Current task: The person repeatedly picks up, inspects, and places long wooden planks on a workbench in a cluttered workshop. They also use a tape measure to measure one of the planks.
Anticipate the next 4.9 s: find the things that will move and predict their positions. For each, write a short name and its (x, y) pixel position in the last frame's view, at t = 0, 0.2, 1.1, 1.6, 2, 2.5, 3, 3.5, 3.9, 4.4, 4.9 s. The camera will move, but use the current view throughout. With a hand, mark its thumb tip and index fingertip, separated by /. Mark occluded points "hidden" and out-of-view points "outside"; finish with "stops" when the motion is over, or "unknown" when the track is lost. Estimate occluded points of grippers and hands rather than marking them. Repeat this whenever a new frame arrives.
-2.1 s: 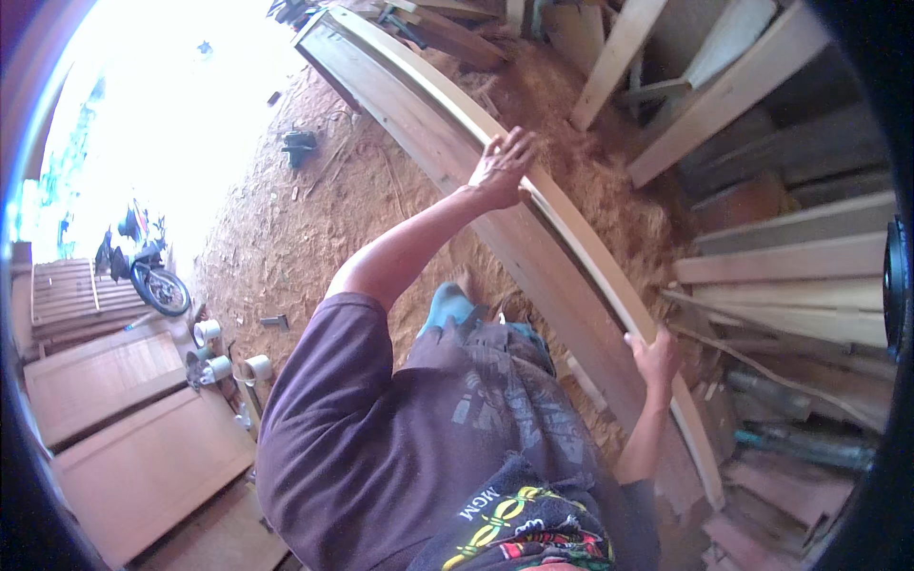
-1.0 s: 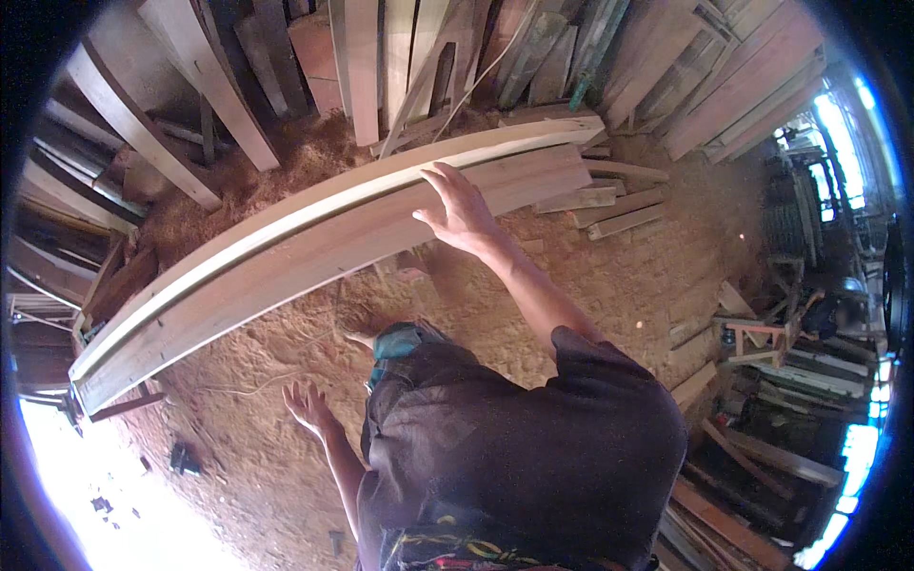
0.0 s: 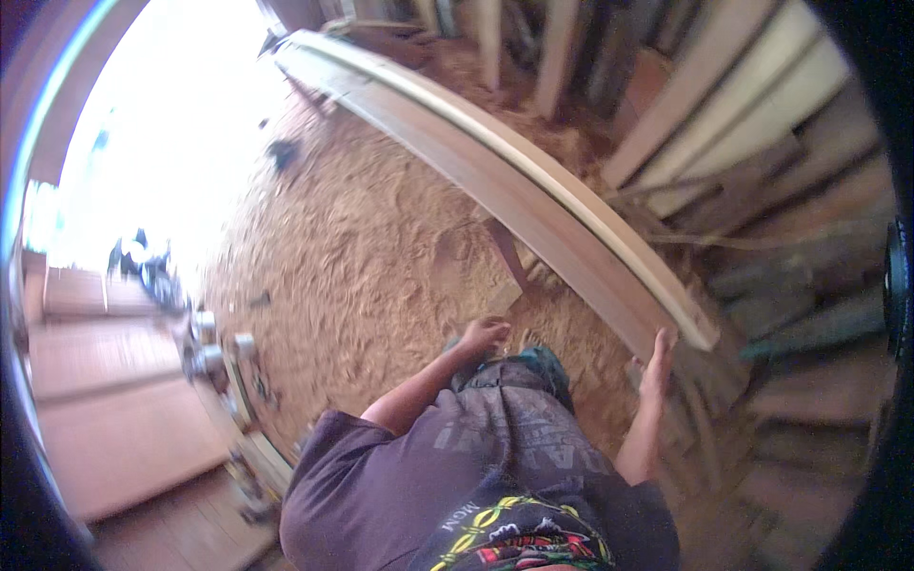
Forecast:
reddish-brown wooden plank: (478, 174) (478, 174) (440, 229) (453, 188) (418, 104) (426, 74) (399, 94) (409, 105) (436, 160) (392, 84) (426, 141)
left hand: (502, 331)/(500, 325) (534, 344)/(530, 338) (547, 398)/(539, 386) (661, 446)/(550, 421) (719, 457)/(544, 392) (737, 453)/(574, 385) (735, 473)/(681, 423) (728, 464)/(654, 416) (648, 524)/(619, 452) outside/(657, 553) (530, 486)/(569, 420)
right hand: (663, 329)/(659, 328) (661, 322)/(660, 322) (565, 400)/(552, 401) (658, 389)/(581, 378) (675, 344)/(610, 405) (694, 349)/(627, 404) (705, 393)/(635, 445) (690, 380)/(623, 423) (710, 416)/(651, 422) (711, 493)/(667, 454) (736, 393)/(650, 392)

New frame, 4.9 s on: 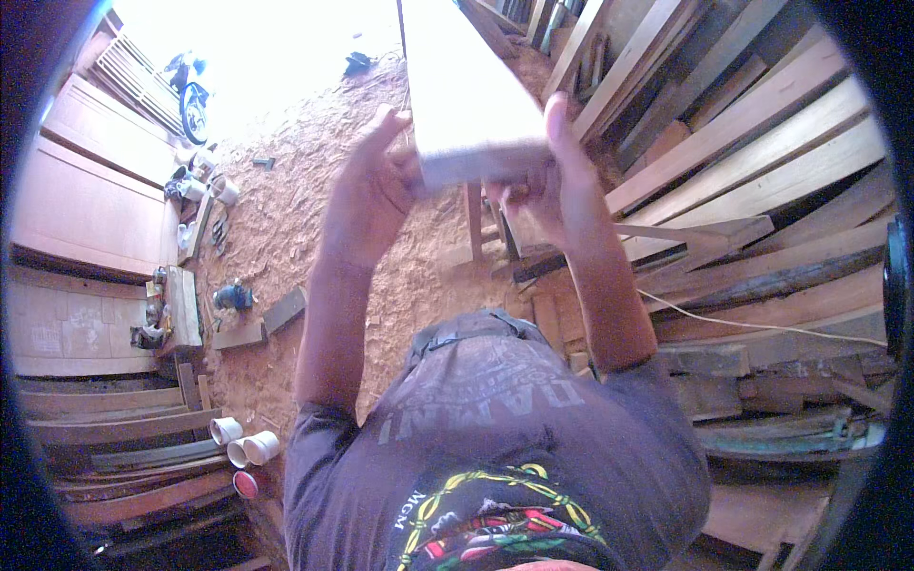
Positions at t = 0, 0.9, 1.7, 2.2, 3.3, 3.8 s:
reddish-brown wooden plank: (460, 71) (437, 132) (445, 34) (443, 22) (496, 154) (484, 141)
left hand: (380, 122)/(429, 120) (412, 211)/(426, 193) (380, 104)/(421, 86) (382, 96)/(424, 77) (526, 268)/(513, 239) (527, 281)/(516, 262)
right hand: (550, 114)/(493, 132) (433, 239)/(452, 220) (353, 128)/(394, 87) (353, 113)/(394, 77) (543, 282)/(544, 286) (546, 290)/(544, 299)

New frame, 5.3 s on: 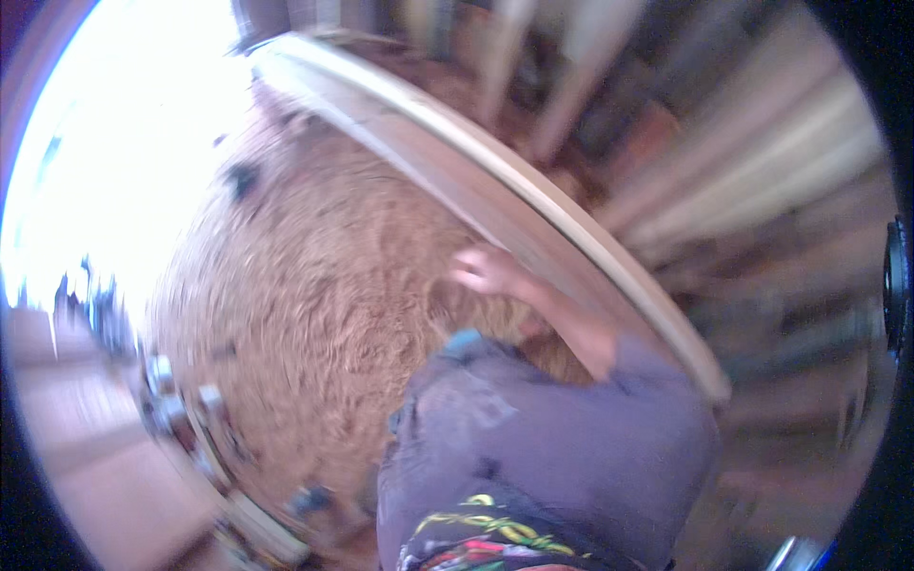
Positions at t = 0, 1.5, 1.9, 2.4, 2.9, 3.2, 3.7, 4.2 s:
pale yellow wooden plank: (507, 164) (420, 151) (412, 179) (400, 176) (387, 192) (374, 205) (380, 223) (381, 239)
left hand: (388, 436)/(390, 433) (315, 139)/(317, 136) (364, 106)/(374, 76) (352, 101)/(366, 94) (310, 117)/(324, 100) (279, 153)/(286, 132) (273, 190)/(278, 173) (293, 179)/(285, 187)
right hand: (449, 279)/(458, 275) (443, 146)/(466, 130) (443, 157)/(457, 134) (440, 165)/(451, 136) (422, 178)/(429, 147) (394, 170)/(390, 142) (384, 180)/(377, 153) (382, 181)/(369, 164)

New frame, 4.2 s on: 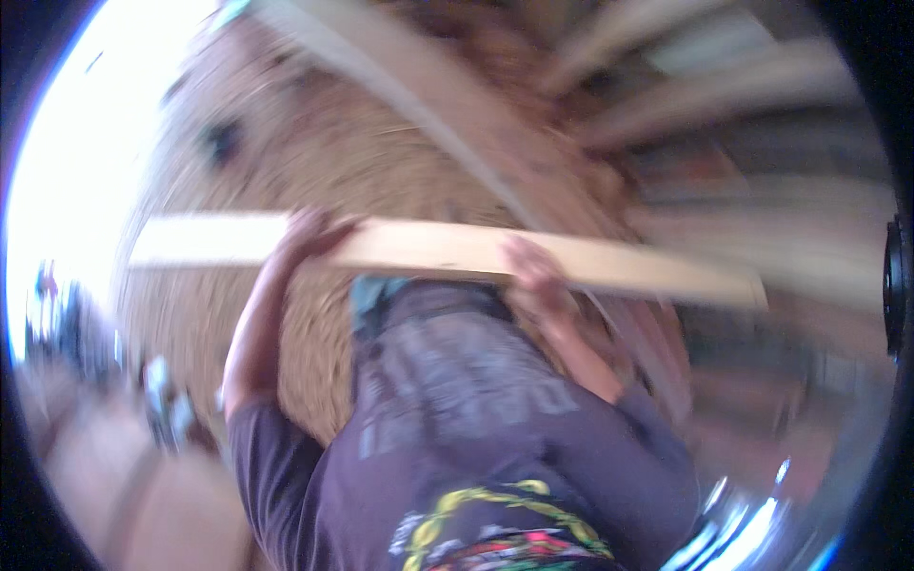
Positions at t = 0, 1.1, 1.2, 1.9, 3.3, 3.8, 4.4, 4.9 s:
pale yellow wooden plank: (436, 248) (529, 274) (529, 272) (459, 214) (380, 176) (422, 305) (460, 351) (519, 397)
left hand: (355, 224)/(331, 220) (285, 304)/(265, 281) (279, 308)/(264, 282) (305, 392)/(286, 371) (466, 445)/(445, 441) (481, 429)/(455, 436) (500, 473)/(509, 463) (558, 480)/(548, 463)
right hand: (515, 270)/(500, 245) (533, 266)/(517, 255) (532, 261)/(515, 249) (490, 205)/(441, 212) (410, 221)/(380, 251) (454, 358)/(437, 392) (476, 356)/(450, 369) (554, 459)/(536, 446)

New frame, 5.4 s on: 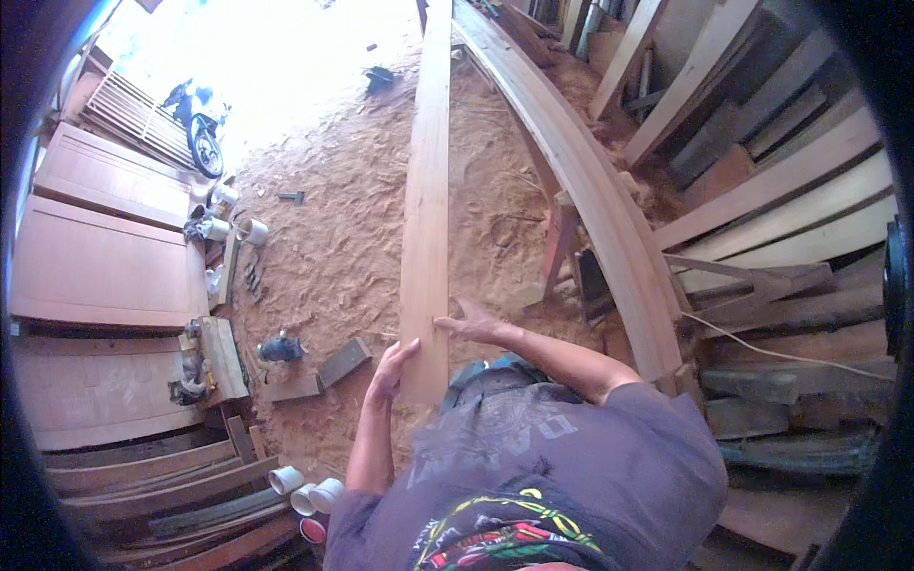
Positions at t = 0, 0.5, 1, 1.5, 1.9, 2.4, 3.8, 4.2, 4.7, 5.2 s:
pale yellow wooden plank: (427, 186) (469, 187) (509, 197) (613, 185) (713, 173) (755, 161) (607, 227) (600, 195) (584, 170) (585, 183)
left hand: (418, 342)/(426, 340) (481, 334)/(489, 334) (520, 309)/(558, 318) (589, 260)/(641, 265) (664, 189)/(710, 190) (697, 164)/(742, 170) (636, 388)/(623, 373) (619, 336)/(627, 301) (606, 301)/(650, 278) (607, 327)/(650, 305)
right hand: (436, 325)/(439, 308) (488, 385)/(495, 369) (534, 391)/(562, 347) (624, 355)/(662, 306) (708, 295)/(740, 255) (735, 272)/(778, 208) (664, 380)/(688, 352) (627, 379)/(667, 333) (630, 387)/(666, 339) (637, 405)/(672, 362)

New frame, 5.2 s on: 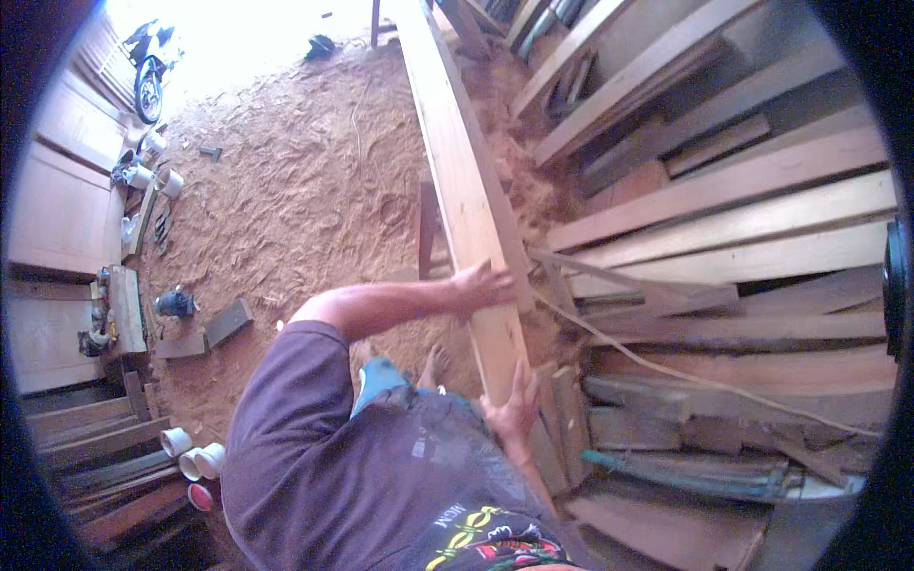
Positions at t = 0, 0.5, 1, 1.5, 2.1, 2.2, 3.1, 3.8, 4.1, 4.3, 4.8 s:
pale yellow wooden plank: (454, 164) (470, 208) (468, 187) (477, 195) (465, 203) (466, 204) (470, 205) (461, 199) (460, 172) (454, 150) (441, 85)
left hand: (463, 312)/(511, 296) (451, 275)/(510, 253) (457, 319)/(517, 310) (452, 315)/(511, 301) (468, 355)/(468, 352) (470, 356)/(470, 353) (470, 348)/(472, 356) (464, 345)/(462, 350) (415, 311)/(418, 313) (360, 284)/(366, 286) (296, 240)/(300, 245)
right hand: (483, 396)/(523, 356) (492, 358)/(531, 327) (455, 359)/(460, 361) (443, 351)/(455, 358) (496, 342)/(511, 334) (496, 343)/(511, 334) (496, 346)/(514, 338) (500, 350)/(520, 337) (510, 295)/(537, 277) (474, 236)/(508, 213) (476, 216)/(511, 201)

